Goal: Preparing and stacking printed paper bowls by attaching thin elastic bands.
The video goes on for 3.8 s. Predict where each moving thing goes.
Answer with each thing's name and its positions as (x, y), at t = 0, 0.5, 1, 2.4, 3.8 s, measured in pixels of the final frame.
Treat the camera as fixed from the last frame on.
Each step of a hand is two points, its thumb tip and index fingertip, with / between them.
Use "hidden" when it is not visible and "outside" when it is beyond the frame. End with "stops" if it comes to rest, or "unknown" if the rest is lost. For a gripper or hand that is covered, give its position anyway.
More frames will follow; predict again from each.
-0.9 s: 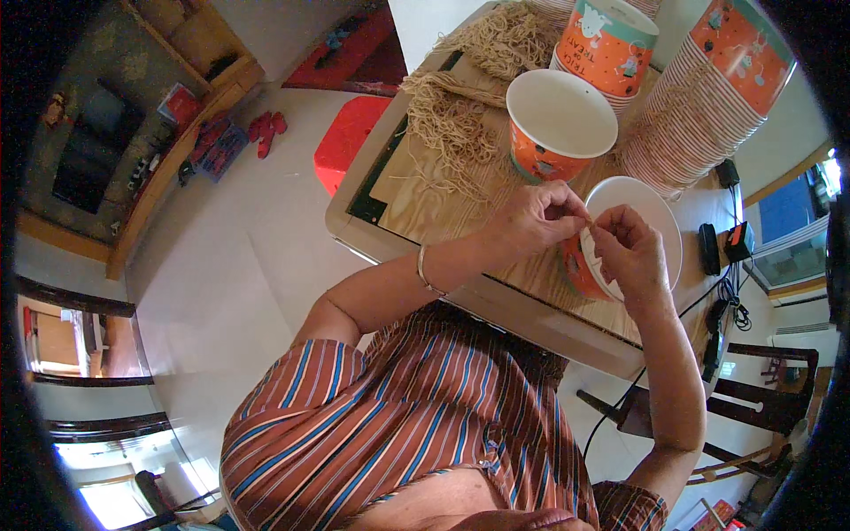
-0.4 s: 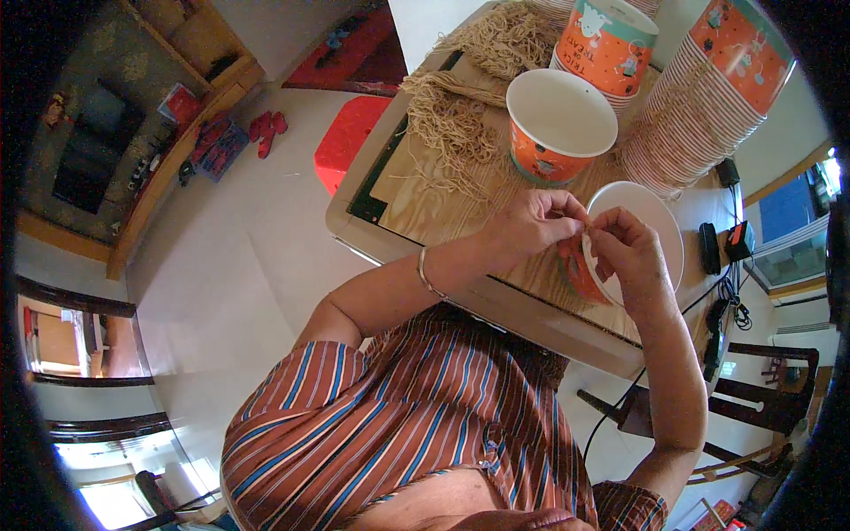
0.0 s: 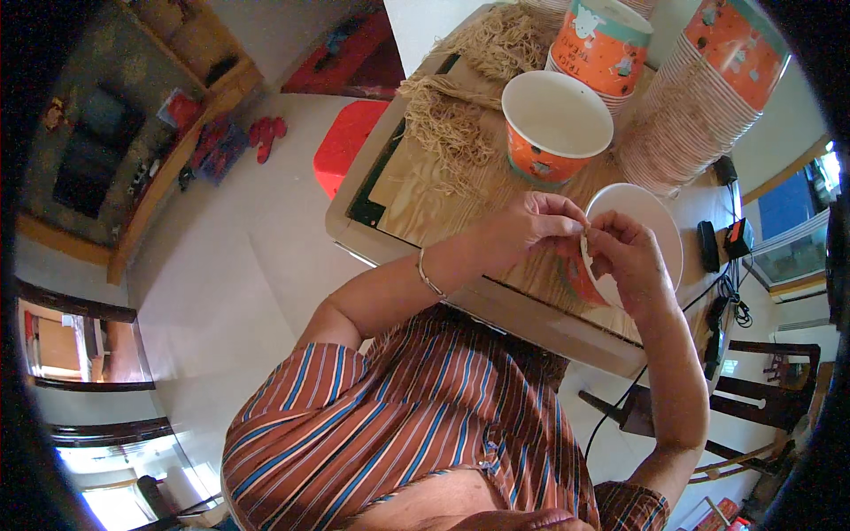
left hand: (575, 225)/(583, 226) (574, 217)/(585, 220) (582, 224)/(586, 222) (587, 227)/(587, 225) (592, 232)/(594, 229)

